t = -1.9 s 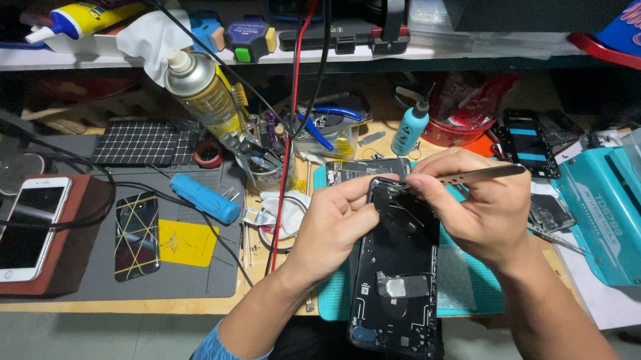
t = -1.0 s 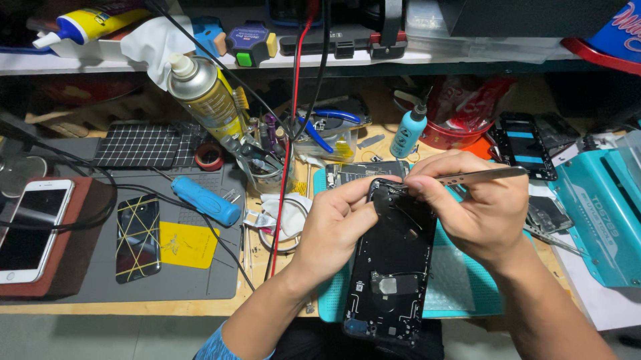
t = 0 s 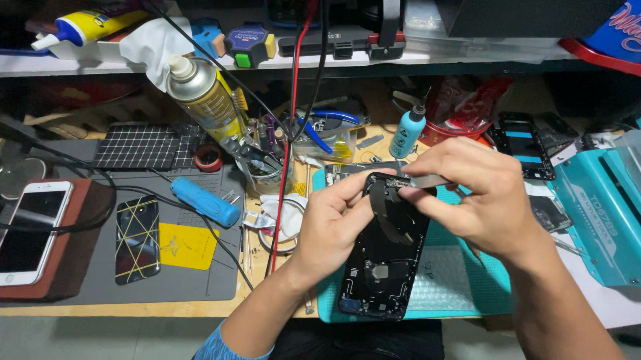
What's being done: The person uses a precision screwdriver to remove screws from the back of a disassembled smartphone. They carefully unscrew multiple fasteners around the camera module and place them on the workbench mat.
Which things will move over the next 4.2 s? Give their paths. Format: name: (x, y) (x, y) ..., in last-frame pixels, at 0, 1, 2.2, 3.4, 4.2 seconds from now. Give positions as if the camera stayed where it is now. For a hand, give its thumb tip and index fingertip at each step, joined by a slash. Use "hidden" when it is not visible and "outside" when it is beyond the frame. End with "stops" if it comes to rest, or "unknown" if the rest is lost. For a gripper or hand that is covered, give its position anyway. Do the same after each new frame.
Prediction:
black phone rear housing: (387, 248) (386, 244) (384, 233) stops
metal tweezers: (433, 181) (444, 192) (441, 207) (431, 215) (440, 212)
small black and silver speaker module: (387, 271) (386, 269) (381, 256) stops
left hand: (380, 196)/(395, 176) (379, 193)/(393, 171) (376, 181)/(388, 186) (377, 175)/(379, 195) (382, 180)/(395, 181)
right hand: (409, 191)/(411, 167) (406, 188)/(413, 172) (399, 178)/(410, 174) (395, 183)/(408, 176) (402, 178)/(415, 174)

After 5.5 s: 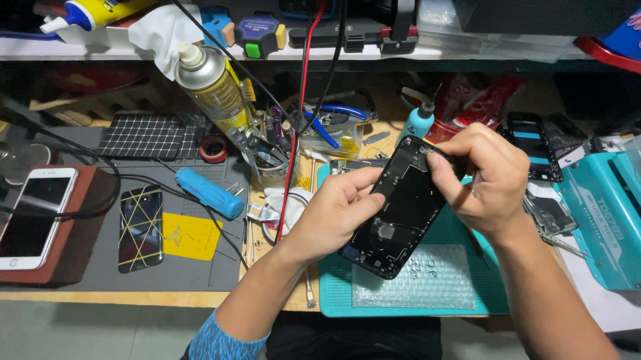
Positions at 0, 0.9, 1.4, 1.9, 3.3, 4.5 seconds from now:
black phone rear housing: (401, 208) (401, 204) (402, 204) (396, 196) stops
metal tweezers: (475, 186) (467, 187) (462, 194) (436, 166) (447, 155) (452, 158)
small black and silver speaker module: (394, 233) (390, 230) (387, 229) (385, 221) (379, 217) (376, 220)
left hand: (385, 198)/(407, 178) (383, 196)/(400, 179) (386, 183)/(398, 186) (381, 181)/(391, 185) (378, 174)/(377, 183) (379, 172)/(377, 182)
right hand: (432, 155)/(443, 151) (431, 154)/(445, 149) (430, 156)/(443, 153) (391, 179)/(432, 148) (393, 173)/(419, 152) (403, 156)/(408, 155)

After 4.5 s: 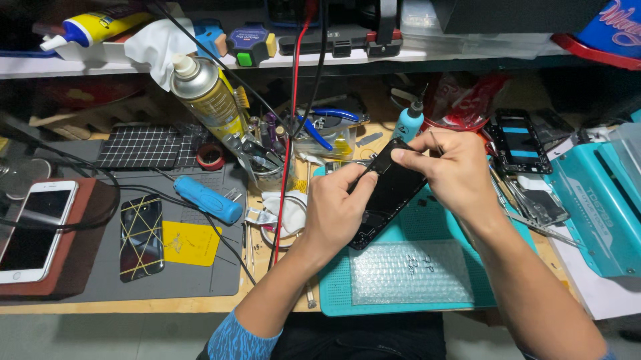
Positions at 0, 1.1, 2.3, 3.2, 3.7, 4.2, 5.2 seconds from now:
black phone rear housing: (389, 193) (363, 202) (357, 165) (373, 164) (381, 169) stops
metal tweezers: (437, 152) (494, 200) (502, 220) stops
small black and silver speaker module: (373, 220) (347, 217) (346, 190) (386, 173) (375, 138) (377, 135) (378, 133)
left hand: (373, 172)/(372, 183) (364, 174)/(355, 183) (342, 143)/(347, 157) (357, 142)/(358, 156) (367, 150)/(361, 169) stops
right hand: (396, 156)/(402, 154) (477, 223)/(493, 217) (464, 163)/(466, 155) (388, 184)/(397, 169) (373, 146)/(384, 138) (372, 144)/(382, 135) (373, 141)/(381, 129)

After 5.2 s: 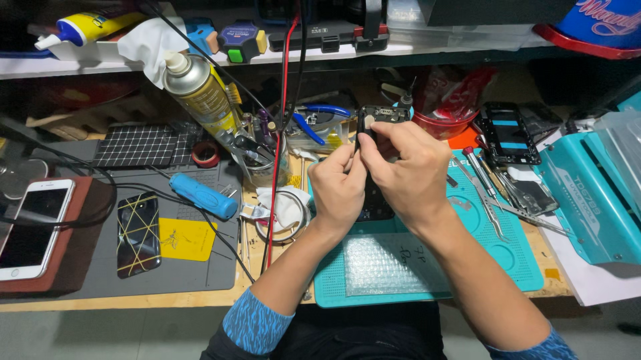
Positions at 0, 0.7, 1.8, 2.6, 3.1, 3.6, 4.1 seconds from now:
black phone rear housing: (377, 163) (376, 164) (376, 164) (377, 164) (377, 170) (378, 172) (376, 177)
left hand: (362, 146)/(357, 167) (361, 148)/(360, 164) (360, 149)/(357, 168) (363, 150)/(362, 163) (360, 160)/(358, 165) stops
right hand: (365, 135)/(373, 123) (363, 138)/(371, 126) (363, 137)/(371, 121) (364, 138)/(372, 122) (361, 146)/(370, 131) (360, 147)/(369, 136) (371, 167)/(365, 132)

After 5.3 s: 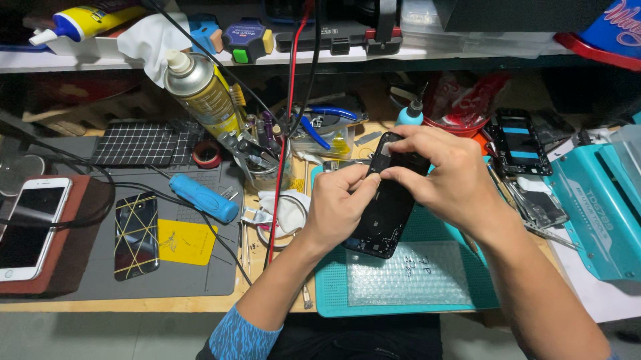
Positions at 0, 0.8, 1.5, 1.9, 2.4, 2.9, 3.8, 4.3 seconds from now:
black phone rear housing: (388, 195) (395, 193) (391, 197) (393, 170) (395, 173) (396, 174) (395, 181) (393, 183)
small black and silver speaker module: (385, 154) (388, 152) (389, 158) (407, 129) (426, 142) (430, 146) (425, 148) (422, 149)
left hand: (377, 177)/(376, 189) (378, 175)/(371, 187) (376, 175)/(368, 191) (371, 171)/(375, 166) (378, 164)/(371, 162) (380, 162)/(374, 163) (385, 168)/(383, 169) (384, 170)/(382, 167)
right hand: (389, 173)/(396, 143) (391, 171)/(406, 139) (386, 181)/(392, 140) (399, 143)/(413, 117) (410, 147)/(428, 143) (409, 151)/(433, 144) (407, 156)/(428, 145) (405, 158)/(425, 147)

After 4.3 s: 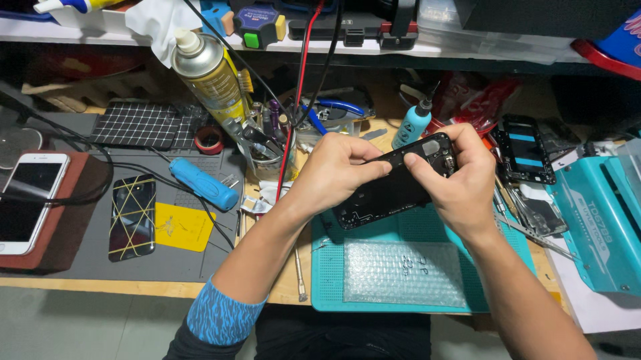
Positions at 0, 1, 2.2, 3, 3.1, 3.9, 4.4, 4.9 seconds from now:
black phone rear housing: (395, 182) (391, 189) (392, 187) (396, 180) (396, 180) (386, 198) (385, 211) (384, 197)
small black and silver speaker module: (427, 150) (419, 152) (422, 151) (432, 148) (432, 148) (413, 159) (405, 166) (383, 151)
left hand: (386, 168)/(385, 165) (389, 174)/(386, 180) (390, 173)/(382, 179) (371, 176)/(392, 162) (371, 174)/(392, 162) (392, 171)/(399, 174) (392, 176)/(393, 188) (371, 160)/(382, 168)
right hand: (409, 157)/(430, 148) (404, 165)/(416, 148) (407, 161)/(420, 153) (415, 155)/(429, 150) (414, 155)/(428, 150) (401, 171)/(409, 160) (404, 176)/(396, 159) (464, 121)/(433, 121)

